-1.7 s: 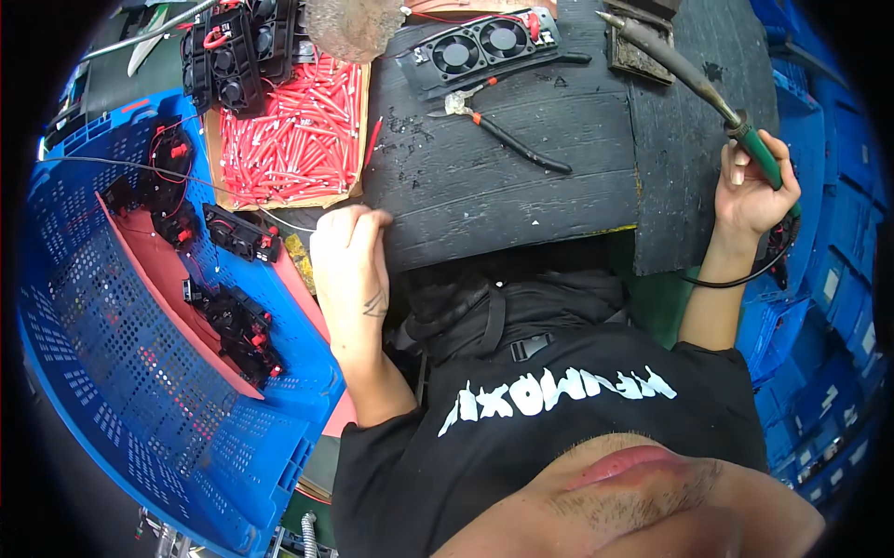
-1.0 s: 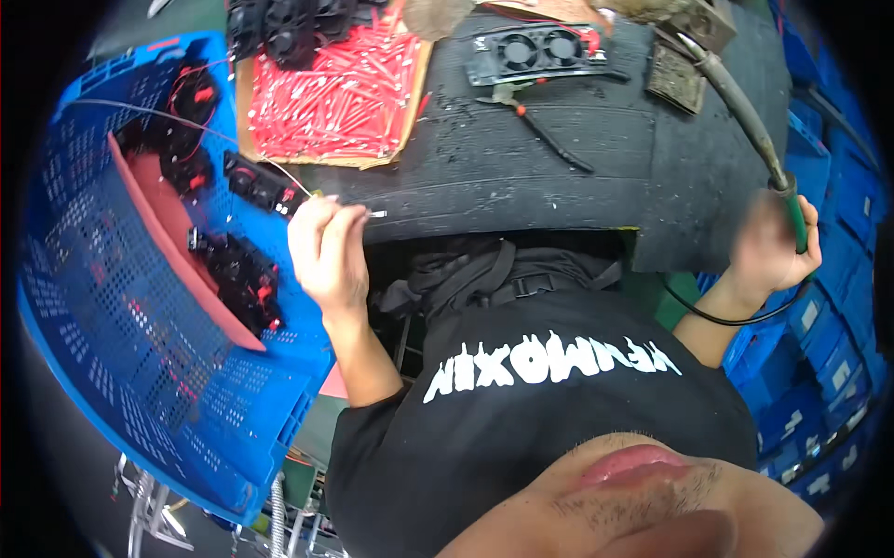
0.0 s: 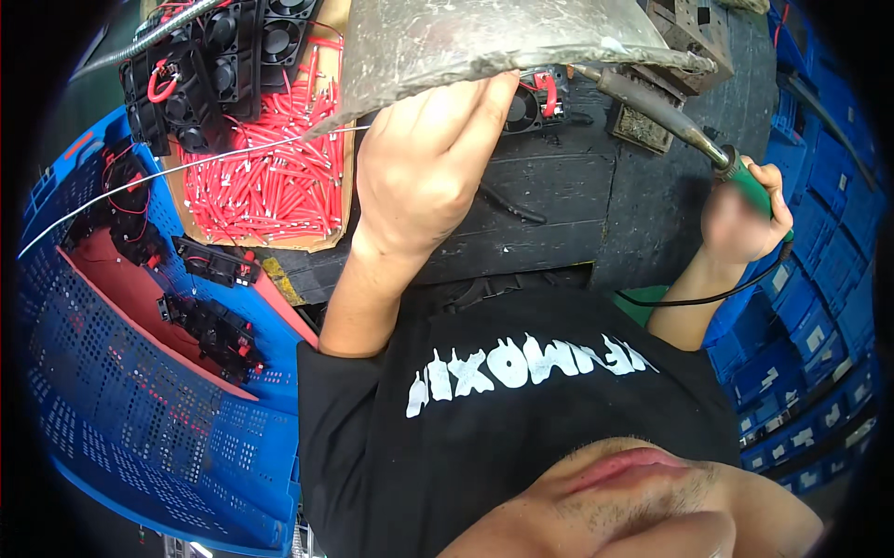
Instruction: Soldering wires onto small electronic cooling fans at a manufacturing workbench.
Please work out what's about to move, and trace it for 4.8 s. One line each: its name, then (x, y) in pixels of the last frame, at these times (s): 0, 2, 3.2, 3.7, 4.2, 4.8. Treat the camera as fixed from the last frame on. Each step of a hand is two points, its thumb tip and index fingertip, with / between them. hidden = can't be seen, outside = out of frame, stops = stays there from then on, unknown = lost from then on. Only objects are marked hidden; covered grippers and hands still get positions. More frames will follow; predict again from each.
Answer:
green-handled soldering iron: (698, 139) (684, 127) (686, 126) (683, 122) (704, 139) (710, 152)
long silver solder wire: (230, 153) (239, 150) (250, 138) (234, 161) (215, 152) (204, 158)
black dual-fan module: (531, 103) (531, 103) (531, 103) (531, 103) (498, 100) (531, 227)
left hand: (487, 121)/(513, 75) (499, 109)/(526, 78) (505, 102)/(526, 83) (489, 109)/(510, 88) (480, 135)/(476, 80) (491, 250)/(477, 178)
right hand: (779, 198)/(753, 170) (764, 168)/(735, 142) (763, 165)/(736, 140) (760, 162)/(733, 136) (765, 192)/(746, 166) (761, 213)/(747, 188)

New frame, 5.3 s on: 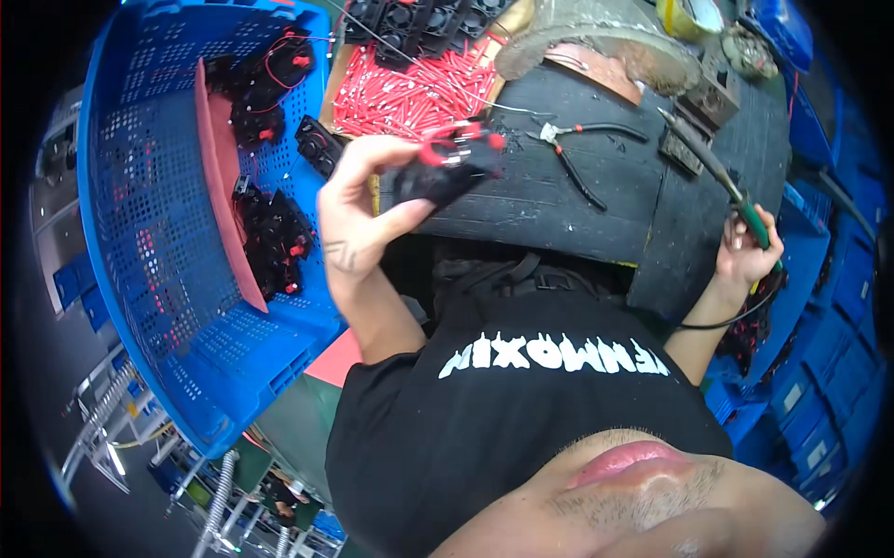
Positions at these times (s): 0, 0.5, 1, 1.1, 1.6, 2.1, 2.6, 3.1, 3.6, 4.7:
green-handled soldering iron: (725, 180) (723, 190) (727, 190) (728, 187) (754, 188) (747, 186) (726, 187) (713, 184) (710, 187) (733, 217)
long silver solder wire: (433, 75) (404, 59) (433, 33) (438, 37) (467, 75) (467, 75) (467, 75) (467, 75) (467, 75) (383, 27)
black dual-fan module: (444, 166) (335, 44) (379, 15) (374, 16) (380, 31) stops
black dual-fan module: (319, 145) (319, 145) (319, 145) (319, 145) (334, 144) (330, 163) (441, 133) (445, 126) (449, 132) (613, 120)
left hand: (427, 202)/(409, 146) (353, 48)/(319, 51) (414, 19)/(373, 10) (413, 22)/(370, 9) (359, 141)/(308, 149) (354, 173)/(308, 151) (462, 128)/(409, 133) (445, 176)/(479, 163) (447, 153)/(483, 131) (618, 151)/(641, 104)
right hand: (772, 228)/(756, 201) (770, 235)/(755, 213) (769, 247)/(756, 221) (770, 244)/(756, 216) (785, 252)/(770, 224) (781, 243)/(766, 214) (770, 245)/(756, 218) (760, 244)/(746, 217) (756, 245)/(744, 217) (765, 274)/(756, 242)

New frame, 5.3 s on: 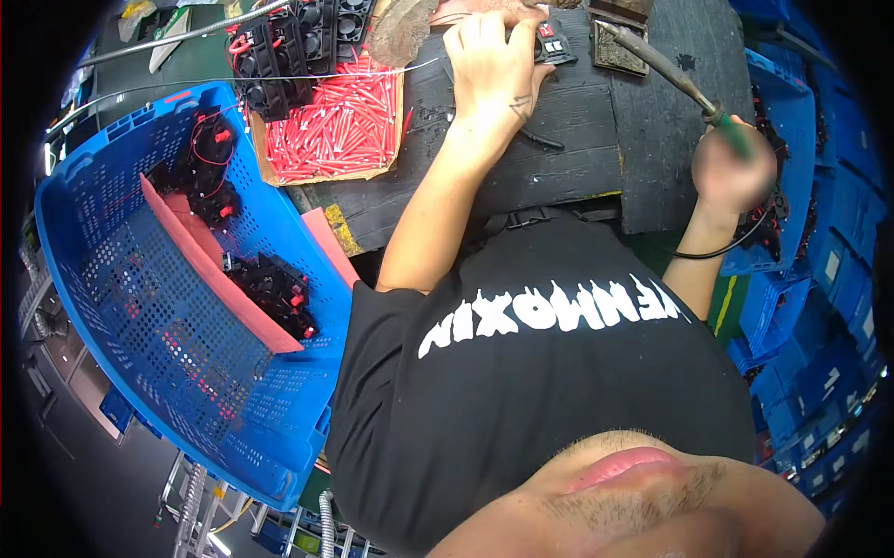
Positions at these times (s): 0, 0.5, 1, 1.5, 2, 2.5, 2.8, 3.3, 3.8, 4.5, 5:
long silver solder wire: (286, 78) (293, 76) (282, 77) (268, 77) (253, 161) (283, 68) (281, 76) (282, 71) stops
black dual-fan module: (524, 45) (528, 51) (526, 49) (509, 60) (509, 60) (513, 59) (507, 53) stops
left hand: (548, 63)/(540, 14) (550, 71)/(546, 25) (541, 75)/(527, 20) (434, 83)/(437, 63) (429, 90)/(414, 89) (514, 88)/(500, 47) (503, 83)/(489, 46) (499, 85)/(493, 44) (496, 78)/(488, 41) (496, 75)/(491, 36) (494, 75)/(496, 35)

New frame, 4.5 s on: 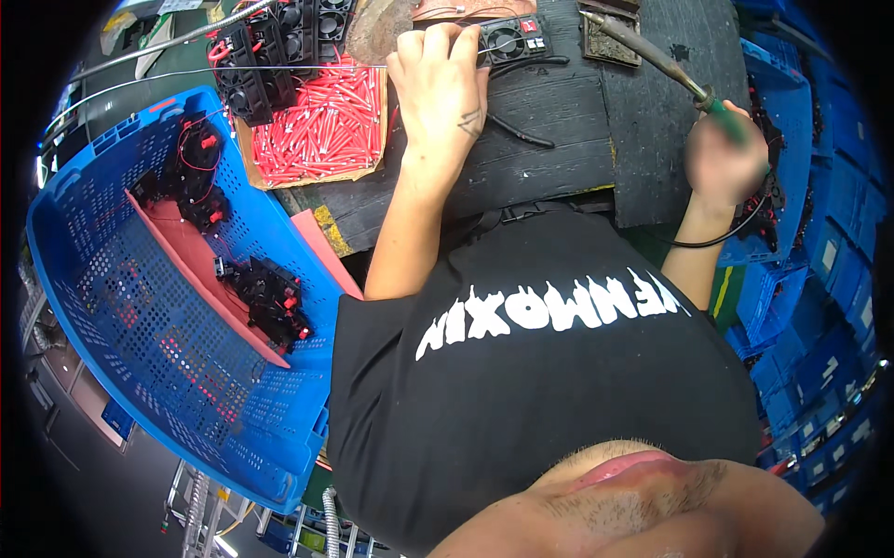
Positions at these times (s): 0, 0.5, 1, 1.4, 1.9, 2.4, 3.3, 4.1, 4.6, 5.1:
green-handled soldering iron: (690, 86) (689, 84) (687, 90) (677, 97) (683, 86) (680, 63) (667, 31) (690, 54) (683, 99) (664, 107)
long silver solder wire: (265, 68) (270, 71) (284, 73) (297, 103) (213, 141) (194, 152) (220, 338) (242, 401) (282, 261) (307, 228)
left hand: (483, 67)/(476, 27) (481, 68)/(481, 27) (490, 82)/(498, 66) (507, 107)/(508, 97) (475, 183)/(466, 182) (401, 251)/(399, 249) (380, 463)/(377, 464) outside (505, 111)/(509, 91) (496, 110)/(515, 73)
right hand: (751, 129)/(725, 100) (752, 128)/(727, 100) (757, 133)/(725, 100) (749, 136)/(715, 107) (749, 119)/(723, 94) (749, 102)/(724, 79) (753, 68)/(721, 45) (763, 100)/(736, 72) (757, 141)/(730, 114) (744, 140)/(710, 118)

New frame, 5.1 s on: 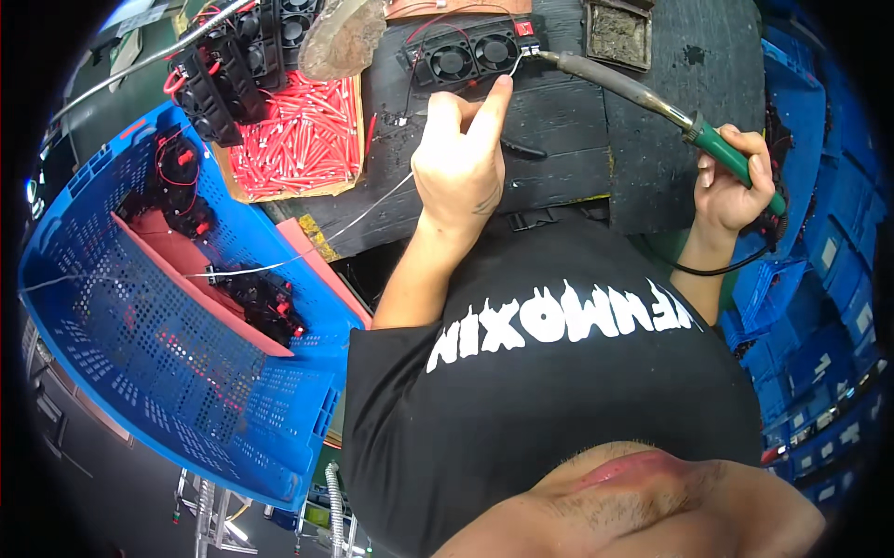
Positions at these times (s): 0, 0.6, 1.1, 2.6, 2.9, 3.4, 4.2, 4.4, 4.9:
green-handled soldering iron: (675, 116) (675, 107) (671, 101) (657, 121) (657, 122) (678, 123) (666, 122) stops
long silver solder wire: (286, 261) (299, 282) (305, 277) (309, 268) (302, 256) (303, 247) (310, 250) stops
left hand: (484, 117)/(506, 78) (501, 120)/(510, 80) (507, 113)/(506, 76) (508, 110)/(506, 93) (495, 108)/(495, 87) (502, 118)/(507, 89) (511, 100)/(517, 81) (508, 105)/(513, 80) (507, 114)/(511, 78)
right hand: (758, 163)/(724, 134) (765, 156)/(727, 123) (762, 154)/(724, 119) (744, 192)/(711, 144) (745, 191)/(710, 145) (763, 199)/(729, 152) unknown

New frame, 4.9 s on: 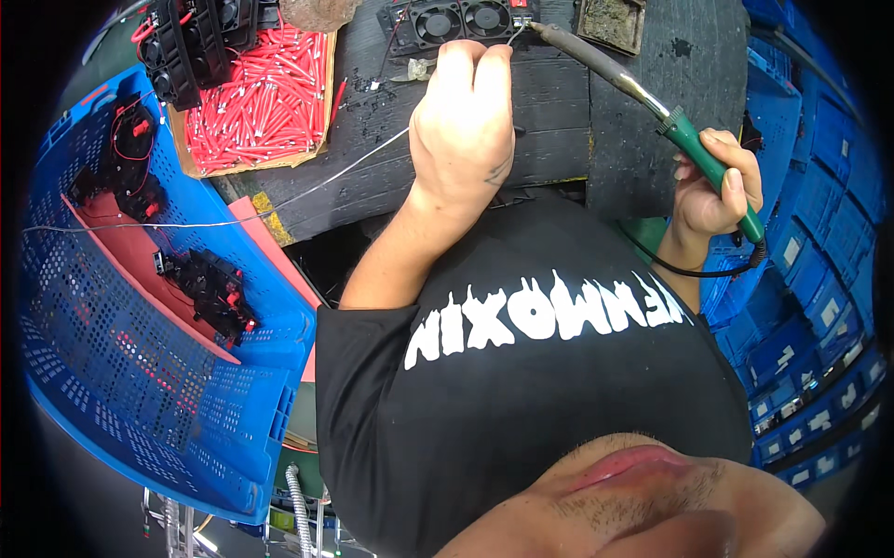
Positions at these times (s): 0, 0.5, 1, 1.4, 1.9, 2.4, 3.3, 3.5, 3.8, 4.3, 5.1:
green-handled soldering iron: (652, 105) (654, 105) (680, 95) (678, 90) (676, 96) (655, 101) (650, 99) (648, 98) (647, 100) (646, 100) (641, 105)
long silver solder wire: (265, 213) (263, 217) (253, 205) (227, 177) stops
short red wire: hidden hidden hidden hidden (286, 80) (486, 31) (506, 28) (509, 28) stops
left hand: (491, 84)/(501, 46) (477, 83)/(488, 56) (389, 143)/(383, 131) (297, 75)/(287, 60) (279, 78)/(274, 71) (480, 39)/(474, 29) (503, 33)/(500, 16) (506, 33)/(502, 16) (503, 32)/(503, 17) (508, 32)/(507, 15) (509, 23)/(515, 9)
right hand: (735, 175)/(704, 134) (733, 174)/(706, 132) (760, 175)/(729, 131) (761, 172)/(733, 127) (758, 173)/(726, 126) (740, 168)/(706, 126) (732, 163)/(699, 121) (731, 164)/(699, 122) (730, 165)/(698, 124) (728, 164)/(694, 124) (722, 173)/(692, 130)

